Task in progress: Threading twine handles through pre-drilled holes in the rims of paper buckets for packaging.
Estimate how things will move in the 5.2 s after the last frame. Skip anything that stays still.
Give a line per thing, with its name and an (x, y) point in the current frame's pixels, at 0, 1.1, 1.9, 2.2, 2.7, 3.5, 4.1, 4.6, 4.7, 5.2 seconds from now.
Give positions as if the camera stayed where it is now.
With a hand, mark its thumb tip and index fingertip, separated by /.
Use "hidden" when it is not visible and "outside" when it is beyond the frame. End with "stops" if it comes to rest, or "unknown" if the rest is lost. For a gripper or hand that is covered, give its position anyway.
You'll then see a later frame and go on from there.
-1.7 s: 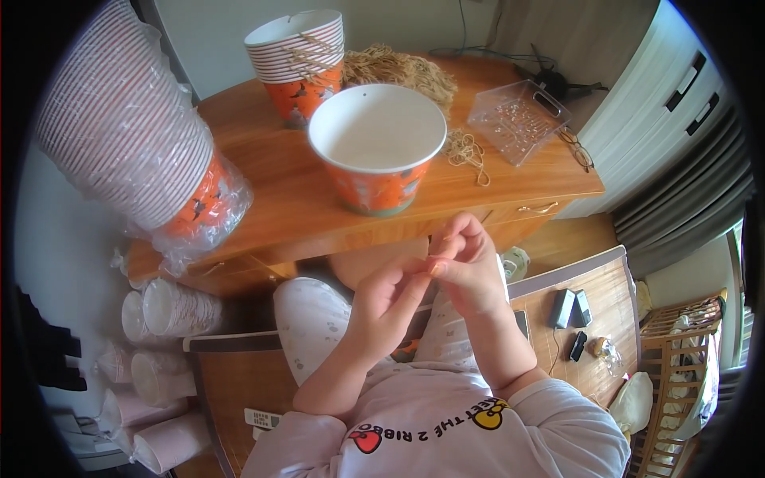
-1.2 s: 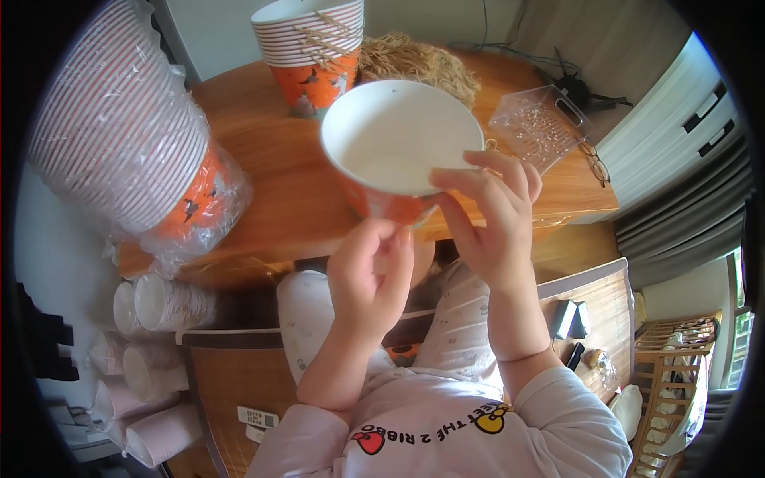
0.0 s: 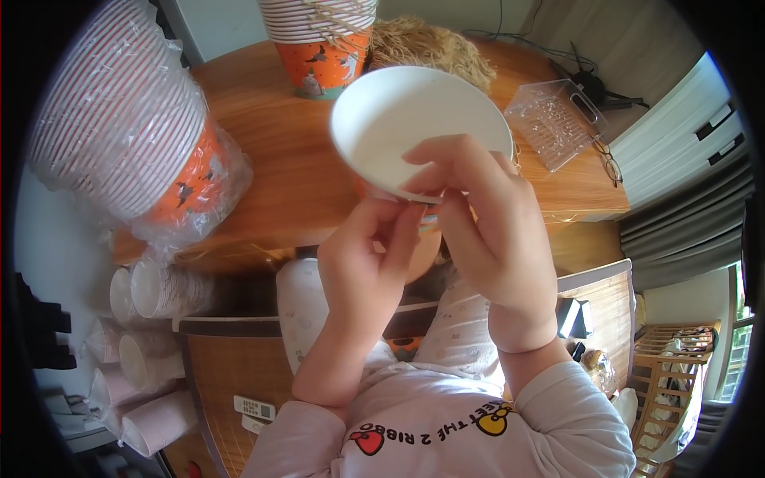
piece of twine: (428, 208) (403, 214) (414, 219) (422, 221) (415, 216) (408, 220) (409, 221) (414, 218) stops
left hand: (407, 210)/(405, 218) (407, 228)/(411, 217) (414, 235)/(414, 218) (422, 246)/(422, 224) (406, 231)/(399, 220) (393, 232)/(393, 222) (402, 236)/(394, 224) (404, 239)/(399, 226) (396, 236)/(396, 224) (408, 239)/(404, 227)
right hand: (462, 198)/(422, 170) (439, 274)/(455, 255) (430, 252)/(444, 234) (432, 252)/(439, 236) (431, 234)/(431, 220) (419, 230)/(428, 206) (422, 227)/(464, 212) (425, 230)/(467, 240) (425, 231)/(466, 242) (427, 228)/(464, 234)

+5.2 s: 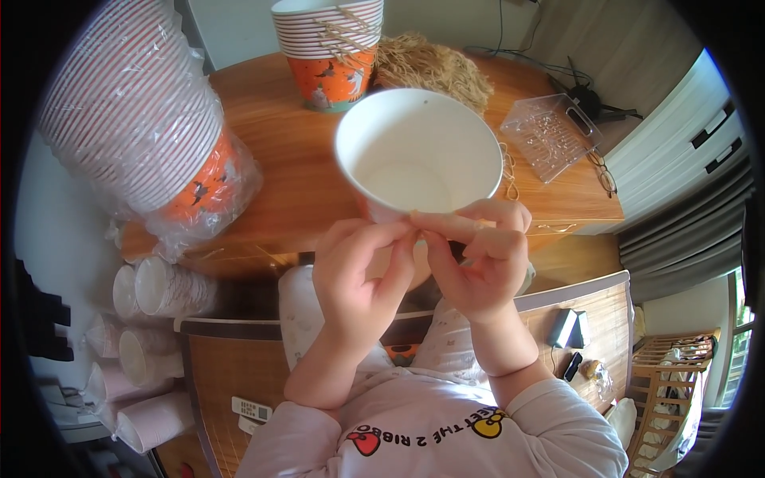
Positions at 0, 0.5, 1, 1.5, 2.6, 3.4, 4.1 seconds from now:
orange paper bucket with white inside: (417, 158) (421, 159) (431, 158) (430, 157) (436, 160) (427, 235) (426, 218)
piece of twine: (415, 222) (436, 222) (449, 224) (447, 221) (437, 261) (473, 368) (472, 215)
left hand: (406, 241)/(402, 229) (417, 234)/(419, 227) (439, 237)/(438, 224) (437, 239)/(435, 230) (430, 228)/(438, 232) (311, 316)/(343, 206) (278, 324)/(281, 305)
right hand: (423, 231)/(455, 235) (442, 235)/(484, 246) (453, 235)/(496, 233) (442, 243)/(483, 236) (433, 292)/(464, 288) (575, 392)/(575, 387) (503, 273)/(504, 262)

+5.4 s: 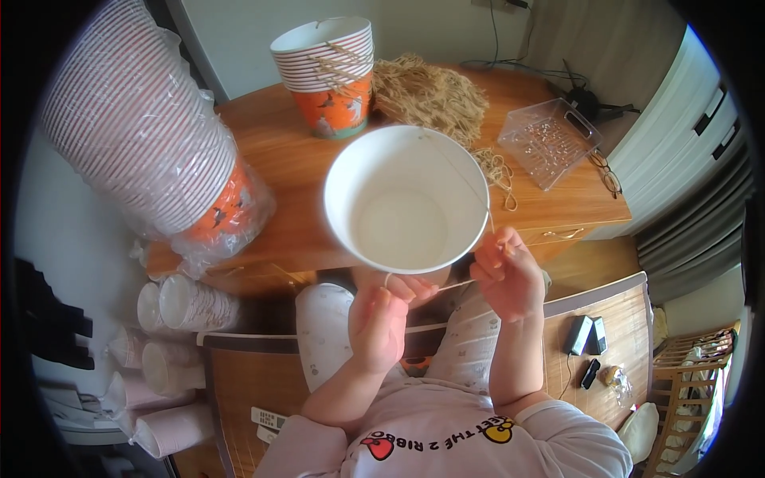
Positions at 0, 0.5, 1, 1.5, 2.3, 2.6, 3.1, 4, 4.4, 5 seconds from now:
piece of twine: (488, 221) (488, 203) (475, 225) (476, 217) (470, 205) (462, 194) (466, 198) (454, 183) stops
left hand: (378, 291)/(404, 295) (427, 310)/(449, 311) (390, 290)/(427, 281) (344, 300)/(368, 325) (392, 317)/(407, 309) (408, 321)/(400, 318) (386, 269)/(378, 274) (385, 262)/(382, 269) (392, 258)/(390, 262) (376, 262)/(383, 256)
right hand: (507, 245)/(502, 239) (503, 265)/(497, 246) (527, 280)/(502, 266) (498, 258)/(482, 245) (409, 320)/(435, 285) (404, 329)/(444, 290) (451, 286)/(467, 271) (421, 263)/(415, 231) (404, 274)/(392, 240) (402, 288)/(376, 233)

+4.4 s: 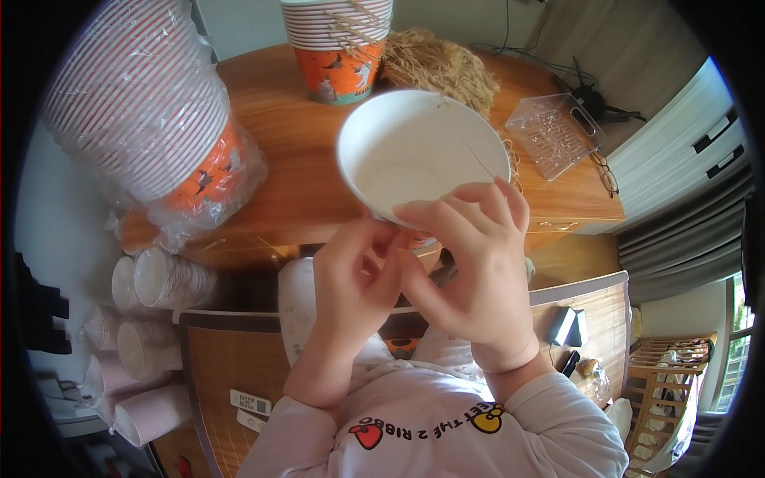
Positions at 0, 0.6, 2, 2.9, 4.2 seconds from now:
piece of twine: (478, 158) (476, 160) (492, 199) (486, 177) (475, 165)
left hand: (403, 237)/(400, 241) (388, 240)/(394, 234) (410, 250)/(409, 238) (391, 250)/(380, 236) (393, 256)/(386, 244)
right hand: (422, 256)/(412, 217) (418, 271)/(402, 208) (436, 276)/(452, 258) (415, 252)/(438, 230) (412, 250)/(428, 231)

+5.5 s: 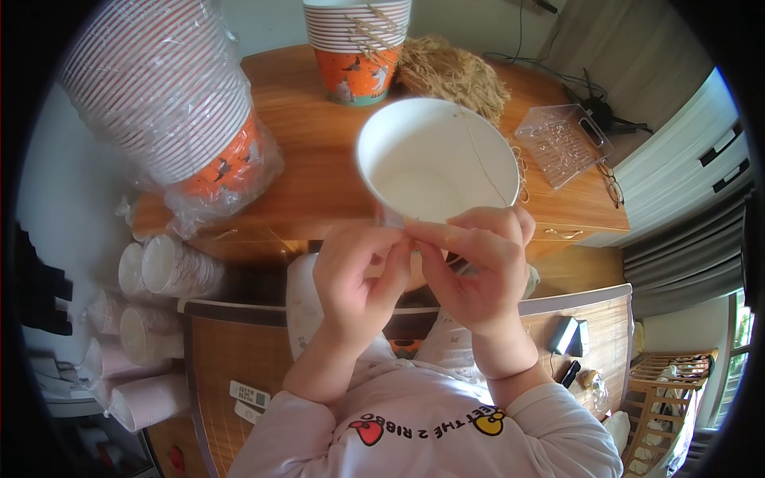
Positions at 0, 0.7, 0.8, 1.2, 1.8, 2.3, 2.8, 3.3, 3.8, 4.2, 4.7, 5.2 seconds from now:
orange paper bucket with white inside: (436, 165) (436, 166) (437, 166) (439, 167) (449, 164) (454, 165) (429, 188) outside outside outside outside outside
piece of twine: (490, 177) (492, 183) (493, 183) (501, 193) (493, 203) (478, 196) (511, 201) outside hidden hidden hidden hidden
left hand: (402, 243)/(399, 237) (413, 244)/(414, 223) (424, 246)/(433, 218) (406, 226)/(426, 213) (418, 242)/(432, 228) (405, 224)/(413, 218) (381, 246)/(395, 236) outside outside outside outside outside
right hand: (421, 243)/(442, 222) (438, 243)/(468, 234) (437, 246)/(466, 240) (439, 260)/(488, 263) (439, 257)/(473, 246) (464, 293)/(511, 290) (493, 267)/(506, 255) (454, 265)/(460, 244) (461, 252)/(464, 246) (472, 240)/(474, 234) (466, 236)/(468, 232) (467, 234)/(470, 232)

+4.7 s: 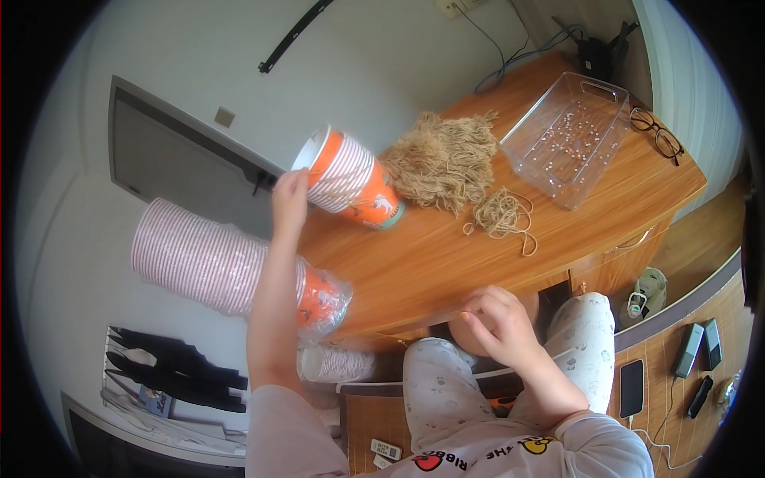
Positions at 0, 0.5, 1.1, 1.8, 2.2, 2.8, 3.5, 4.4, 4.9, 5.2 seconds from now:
clear plastic bag with a snack: hidden hidden hidden hidden hidden hidden hidden (693, 359) (541, 365) (521, 358)
left hand: (304, 172)/(303, 175) (307, 167)/(305, 163) (330, 151)/(332, 138) (343, 124)/(335, 126) (320, 159)/(311, 159) (326, 164)/(301, 147) (461, 313)/(438, 286) (557, 381)/(564, 274) (557, 428)/(593, 341) (523, 418)/(567, 337)
right hand: (468, 316)/(470, 312) (470, 314)/(474, 310) (472, 312)/(477, 310) (477, 309)/(482, 307) (475, 311)/(479, 309) (476, 332)/(478, 324) unknown

